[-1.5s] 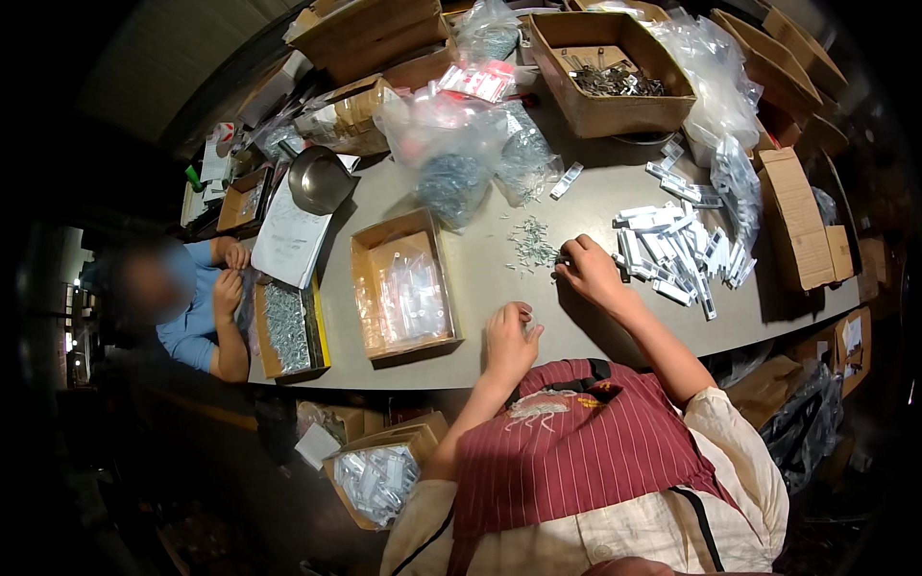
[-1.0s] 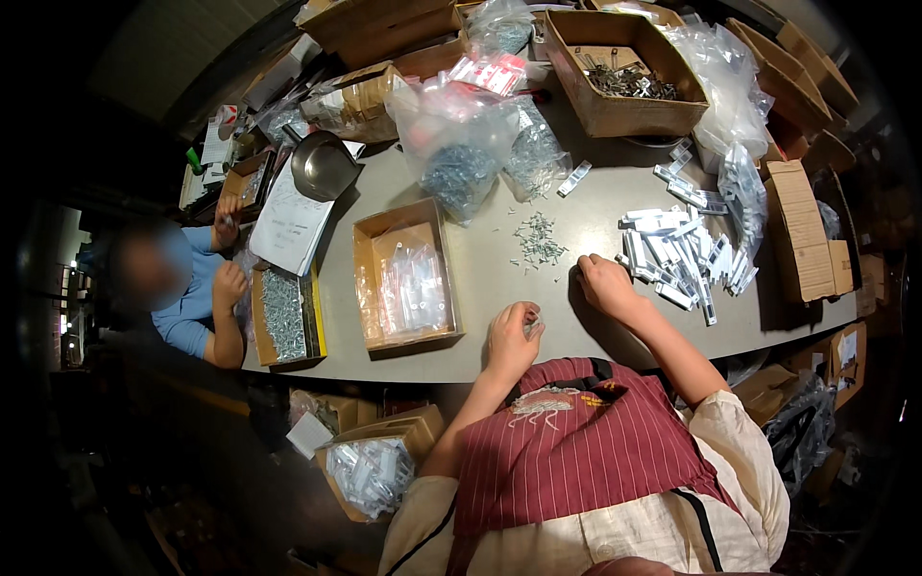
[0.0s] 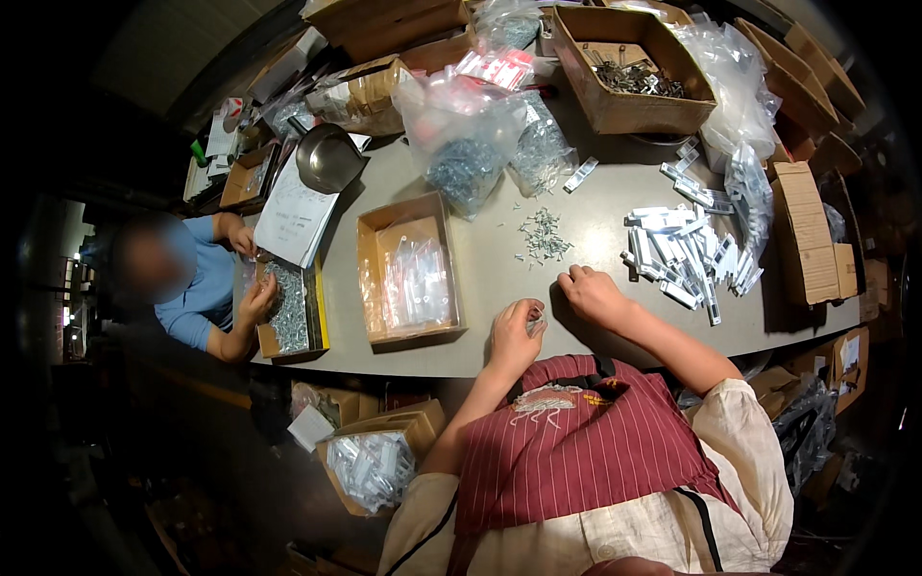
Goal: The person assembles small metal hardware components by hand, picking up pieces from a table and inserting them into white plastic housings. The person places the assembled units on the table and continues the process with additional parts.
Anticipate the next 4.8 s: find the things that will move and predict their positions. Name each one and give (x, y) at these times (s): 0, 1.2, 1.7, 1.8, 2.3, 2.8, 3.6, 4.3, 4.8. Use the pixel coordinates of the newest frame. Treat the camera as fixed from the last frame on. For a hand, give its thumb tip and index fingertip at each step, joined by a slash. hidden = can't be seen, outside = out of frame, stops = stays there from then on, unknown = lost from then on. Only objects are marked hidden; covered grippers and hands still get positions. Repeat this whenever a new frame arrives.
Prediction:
small clear zip bag: (533, 318) (557, 306) (559, 316) (558, 318) (556, 320) (566, 327) (570, 330) (587, 324) (591, 323)
white plastic latch housing: hidden (625, 267) (582, 311) (583, 313) (583, 313) (587, 326) (600, 310) (579, 292) (584, 289)
white plastic latch housing: hidden (634, 263) (600, 299) (598, 300) (606, 311) (602, 324) (615, 306) (594, 287) (594, 296)
left hand: (543, 324)/(539, 308) (574, 310)/(570, 299) (584, 315)/(585, 307) (585, 318)/(588, 309) (585, 323)/(586, 309) (586, 332)/(588, 322) (584, 344)/(589, 319) (605, 343)/(608, 313) (602, 326)/(606, 319)
right hand: (573, 294)/(570, 284) (637, 271)/(637, 263) (598, 321)/(603, 302) (600, 320)/(603, 298) (605, 331)/(606, 319) (597, 333)/(594, 325) (607, 310)/(602, 302) (589, 294)/(586, 288) (584, 294)/(580, 292)

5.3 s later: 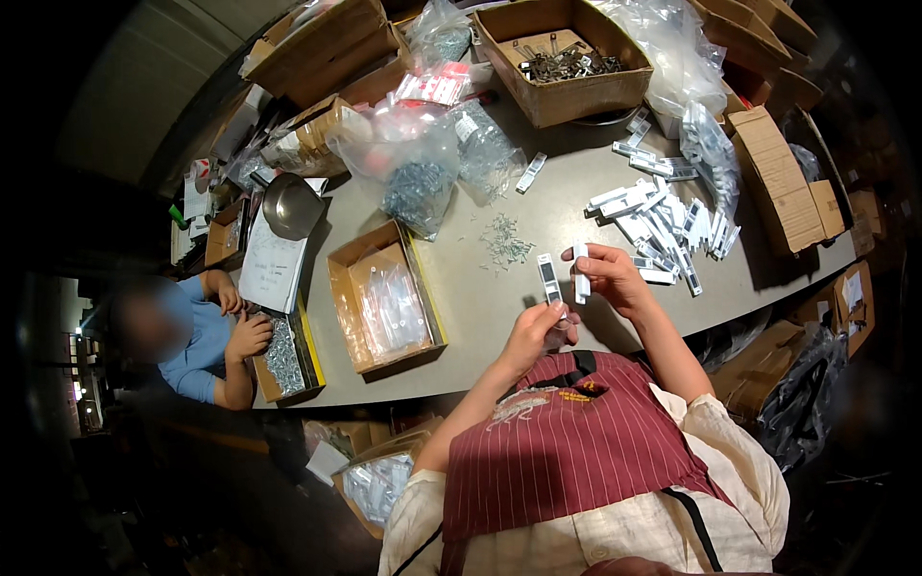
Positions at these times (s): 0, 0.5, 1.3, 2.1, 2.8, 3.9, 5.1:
small clear zip bag: (559, 331) (567, 342) (532, 318) (558, 325) (540, 323) (537, 311) (503, 339)
white plastic latch housing: (550, 282) (555, 296) (557, 261) (536, 265) (533, 336) (537, 316) (494, 341)
white plastic latch housing: (581, 274) (572, 295) (573, 261) (552, 264) (548, 332) (541, 308) (500, 348)
left hand: (557, 300)/(575, 323) (571, 315)/(579, 339) (547, 315)/(548, 313) (564, 293)/(568, 281) (547, 304)/(558, 284) (527, 296)/(525, 297) (385, 250)/(372, 258)
right hand: (576, 269)/(566, 263) (567, 300)/(561, 295) (565, 266)/(557, 255) (547, 274)/(546, 248) (551, 306)/(545, 289) (554, 309)/(559, 299) (543, 294)/(542, 291)

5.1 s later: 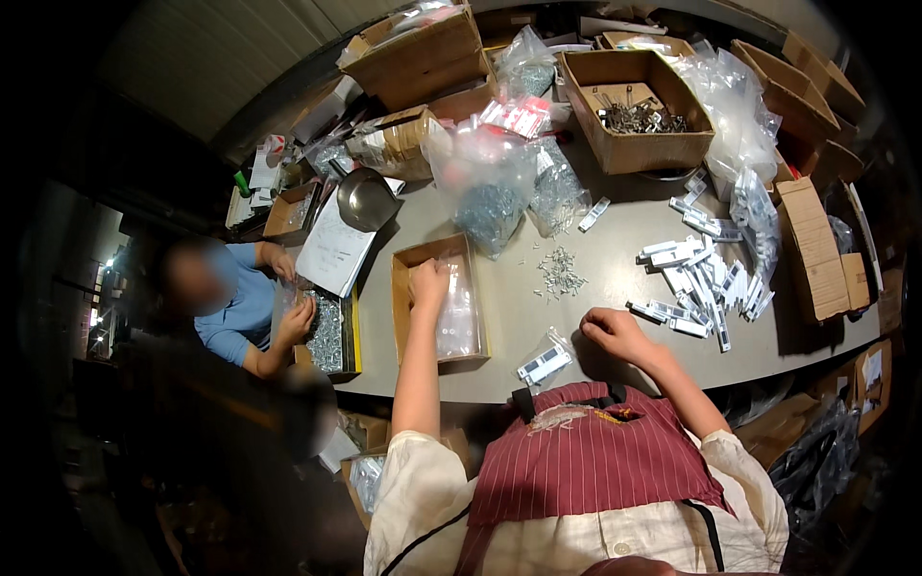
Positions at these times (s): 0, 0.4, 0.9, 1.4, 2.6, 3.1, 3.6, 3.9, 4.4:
small clear zip bag: (445, 274) (513, 279) (573, 337) (585, 352) (578, 342) (555, 341) (572, 330) (601, 321) (584, 331)
left hand: (447, 261)/(432, 265) (505, 283)/(519, 281) (564, 337)/(561, 308) (585, 347)/(587, 331) (571, 335)/(566, 318) (563, 344)/(556, 325) (584, 338)/(579, 321) (611, 332)/(606, 314) (598, 346)/(594, 315)
right hand: (587, 328)/(586, 325) (561, 307)/(563, 278) (595, 336)/(595, 330) (598, 337)/(601, 333) (600, 372)/(571, 356) (592, 293)/(585, 284) (614, 289)/(616, 287) (611, 301)/(608, 301) (586, 280)/(579, 267)

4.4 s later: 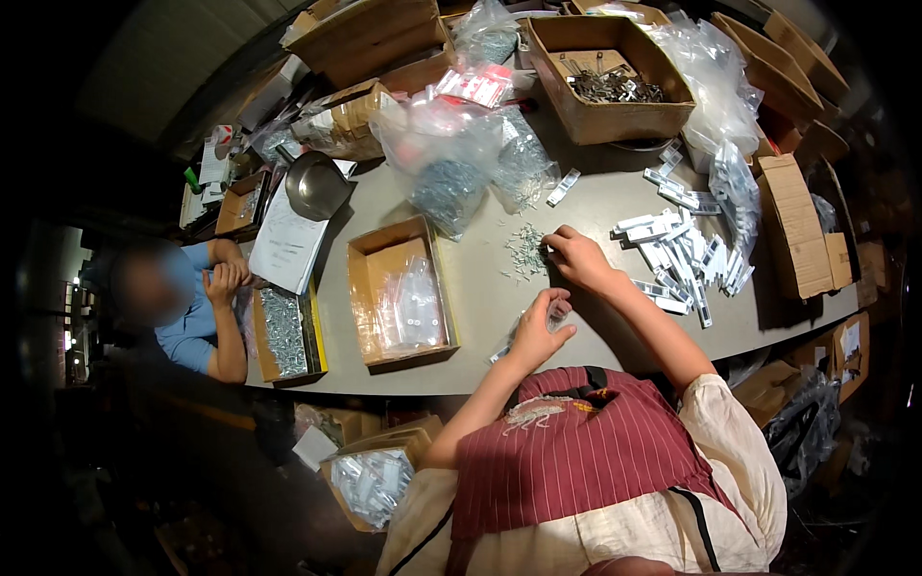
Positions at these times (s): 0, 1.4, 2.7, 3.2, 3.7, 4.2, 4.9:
small clear zip bag: (556, 312) (554, 319) (586, 341) (585, 351) (585, 343) (567, 344) (598, 336)
white plastic latch housing: hidden (621, 266) (613, 350) (642, 343) (629, 333) (644, 317) (636, 306)
left hand: (572, 328)/(565, 295) (544, 288)/(562, 281) (614, 320)/(609, 326) (608, 323)/(612, 328) (614, 341)/(612, 340) (578, 343)/(582, 343) (606, 338)/(613, 319)
right hand: (555, 257)/(546, 244) (622, 281)/(627, 265) (649, 278)/(652, 272) (641, 326)/(633, 321) (628, 323)/(625, 314) (648, 299)/(644, 287) (641, 305)/(644, 281)

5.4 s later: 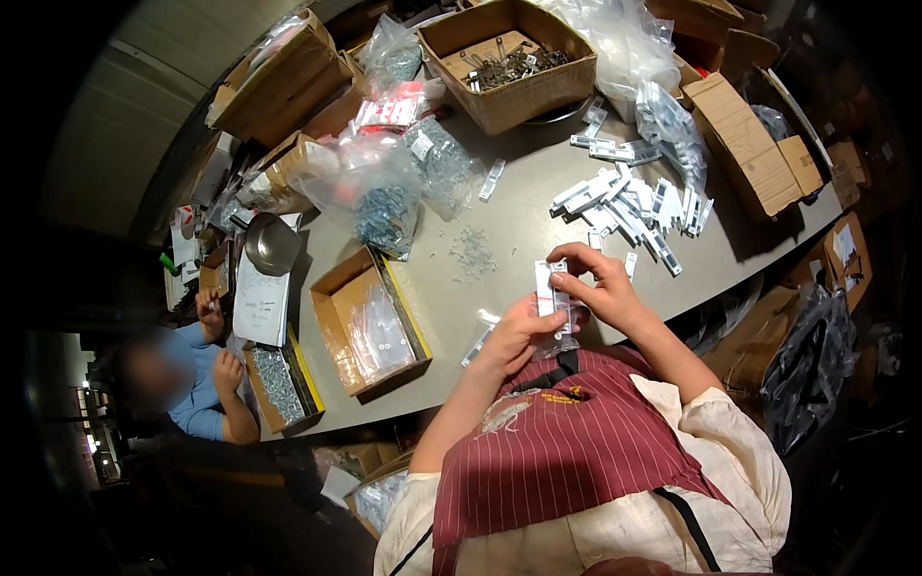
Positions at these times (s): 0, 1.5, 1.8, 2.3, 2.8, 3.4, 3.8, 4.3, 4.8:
small clear zip bag: (556, 336) (520, 326) (524, 327) (519, 331) stops
white plastic latch housing: (545, 291) (518, 324) (516, 327) (513, 333) stops
white plastic latch housing: (560, 291) (528, 322) (528, 328) (528, 336) stops
small clear zip bag: hidden hidden hidden hidden hidden hidden (378, 283) (359, 290) (473, 289)
left hand: (566, 314)/(572, 297) (512, 306)/(511, 308) (516, 309)/(517, 311) (499, 306)/(499, 309) (370, 298)/(360, 302) (378, 295)/(359, 293) (373, 285)/(366, 286) (350, 276)/(352, 277) (457, 274)/(456, 266)
right hand: (557, 280)/(552, 260) (547, 314)/(545, 303) (532, 311)/(533, 301) (542, 324)/(546, 310) (543, 296)/(554, 293) (514, 279)/(507, 259) (514, 295)/(508, 290) (512, 285)/(503, 269) (493, 306)/(497, 297)

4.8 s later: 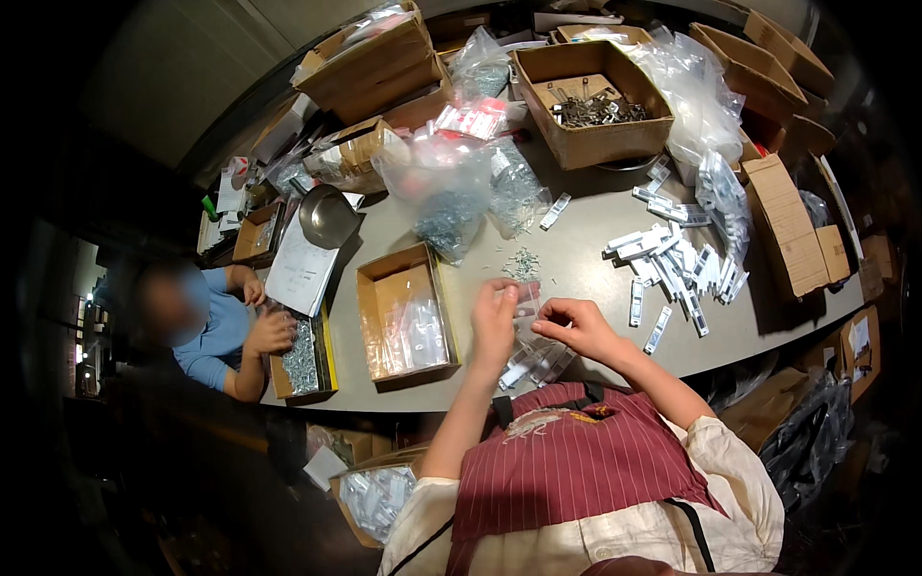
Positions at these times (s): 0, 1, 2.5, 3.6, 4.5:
small clear zip bag: (523, 307) (563, 354) (530, 345) (573, 323) (576, 330)
white plastic latch housing: (657, 330) (657, 330) (657, 330) (657, 330) (684, 325)
left hand: (513, 290)/(513, 282) (550, 328)/(542, 338) (538, 348)/(528, 331) (583, 334)/(577, 312) (591, 336)/(586, 321)
right hand: (539, 326)/(543, 320) (580, 354)/(577, 351) (554, 299)/(550, 288) (593, 316)/(596, 305) (675, 324)/(685, 307)

